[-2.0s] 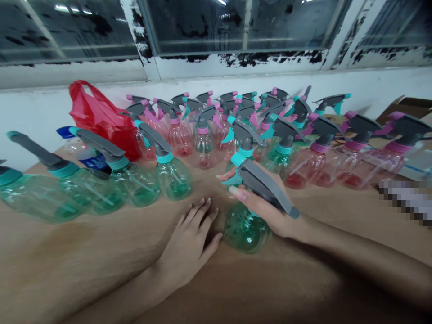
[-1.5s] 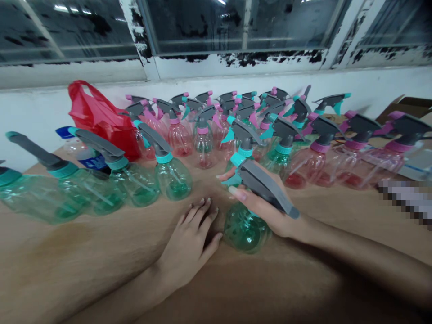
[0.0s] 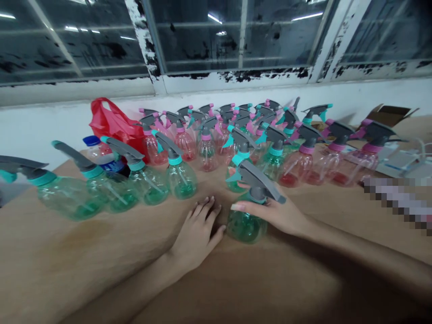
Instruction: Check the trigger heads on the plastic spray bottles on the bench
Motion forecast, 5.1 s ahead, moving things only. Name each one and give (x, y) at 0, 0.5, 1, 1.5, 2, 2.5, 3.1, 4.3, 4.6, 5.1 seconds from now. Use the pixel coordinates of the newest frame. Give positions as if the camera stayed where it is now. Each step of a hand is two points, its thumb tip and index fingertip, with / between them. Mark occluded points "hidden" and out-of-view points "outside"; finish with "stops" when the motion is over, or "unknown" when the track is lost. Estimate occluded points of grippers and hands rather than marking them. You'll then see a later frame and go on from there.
green spray bottle with grey and teal trigger: (250, 204) (242, 201) (214, 179) (210, 169) (209, 165) stops
green spray bottle with grey and teal trigger: (240, 157) (240, 157) (240, 157) (240, 157) (240, 157) (240, 157) (240, 163) (269, 247) (259, 229) (248, 197)
left hand: (221, 226)/(220, 206) (223, 229)/(219, 211) (210, 235)/(209, 217) (209, 237)/(211, 219) (210, 237)/(212, 217) (215, 224)/(221, 209) (217, 218)/(223, 204) (257, 267)/(252, 216) (252, 256)/(248, 211) (236, 242)/(232, 206)
right hand: (234, 206)/(231, 183) (241, 218)/(249, 195) (210, 188)/(220, 172) (204, 176)/(216, 161) (214, 181)/(218, 160) (244, 169)/(252, 159) (232, 173)/(248, 160) (254, 236)/(234, 207) (244, 221)/(229, 200) (237, 189)/(230, 186)

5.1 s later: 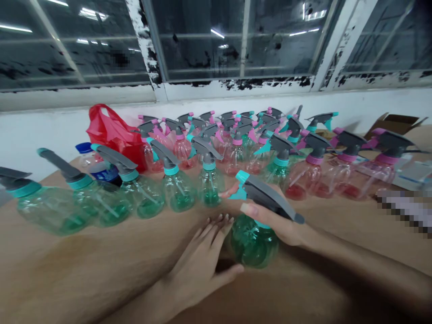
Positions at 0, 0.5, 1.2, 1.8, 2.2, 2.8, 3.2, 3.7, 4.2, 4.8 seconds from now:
right hand: (241, 208)/(233, 202) (239, 204)/(231, 199) (236, 210)/(229, 196) (237, 211)/(230, 196) (237, 205)/(242, 205) (240, 207)/(232, 198) (240, 209)/(233, 197) (240, 209)/(233, 197) (239, 208)/(244, 209) (241, 211)/(232, 199)

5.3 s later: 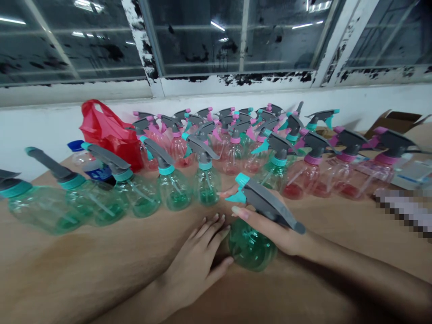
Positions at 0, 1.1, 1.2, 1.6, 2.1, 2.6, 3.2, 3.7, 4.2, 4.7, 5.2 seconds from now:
green spray bottle with grey and teal trigger: (254, 227) (254, 227) (254, 227) (254, 227) (254, 227) (254, 227) (254, 228) (255, 229) (251, 199) (241, 176) (238, 172)
left hand: (230, 259)/(230, 228) (230, 260)/(230, 230) (230, 259)/(230, 229) (229, 259)/(230, 229) (229, 259)/(231, 228) (230, 259)/(230, 228) (230, 257)/(231, 228) (230, 255)/(229, 228) (225, 249)/(224, 225) stops
right hand: (235, 213)/(226, 200) (233, 212)/(228, 204) (233, 212)/(225, 200) (234, 213)/(226, 200) (234, 214)/(226, 201) (233, 215)/(230, 204) (236, 221)/(226, 196) (243, 242)/(244, 190) (243, 220)/(253, 194) (233, 189)/(250, 166) (235, 188)/(250, 161)

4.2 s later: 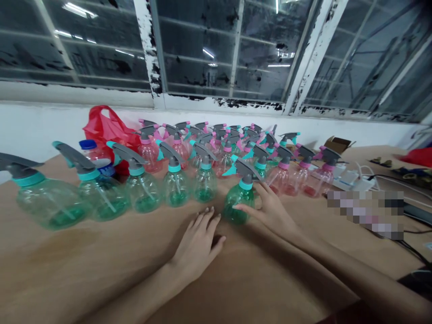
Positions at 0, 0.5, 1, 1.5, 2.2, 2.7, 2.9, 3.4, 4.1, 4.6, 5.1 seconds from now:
green spray bottle with grey and teal trigger: (242, 193) (233, 177) (232, 174) stops
green spray bottle with grey and teal trigger: (259, 170) (259, 170) (259, 170) (259, 170) (259, 170) (260, 174) (265, 186) (277, 231) (272, 215) (251, 201) (253, 199)
left hand: (222, 236)/(219, 217) (220, 235)/(220, 217) (221, 236)/(221, 216) (232, 221)/(231, 206) (241, 221)/(245, 210) (245, 217)/(245, 208) (250, 219)/(248, 202) (274, 263)/(265, 221) (246, 266)/(240, 216) (236, 246)/(230, 214) (235, 245)/(228, 213)
right hand: (237, 207)/(244, 189) (228, 186)/(240, 169) (230, 185)/(241, 165) (236, 193)/(239, 173) (262, 174)/(266, 164) (254, 180)/(263, 172) (260, 193)/(267, 183) (276, 239)/(263, 195) (255, 201)/(248, 194) (240, 193)/(232, 180) unknown

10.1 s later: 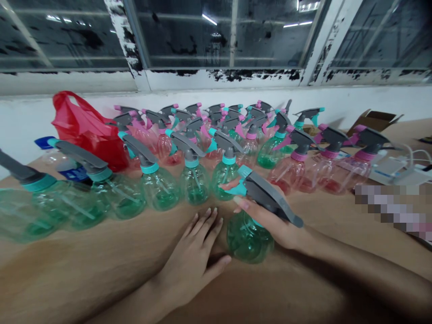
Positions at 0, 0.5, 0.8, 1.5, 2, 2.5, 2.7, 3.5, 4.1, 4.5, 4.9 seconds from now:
right hand: (237, 202)/(228, 192) (237, 202)/(228, 190) (238, 203)/(227, 189) (238, 203)/(231, 196) (238, 206)/(229, 193) (238, 205)/(228, 193) (240, 205)/(229, 192) (238, 203)/(236, 203) (236, 207)/(226, 193) (231, 216)/(234, 211) (243, 213)/(241, 203)

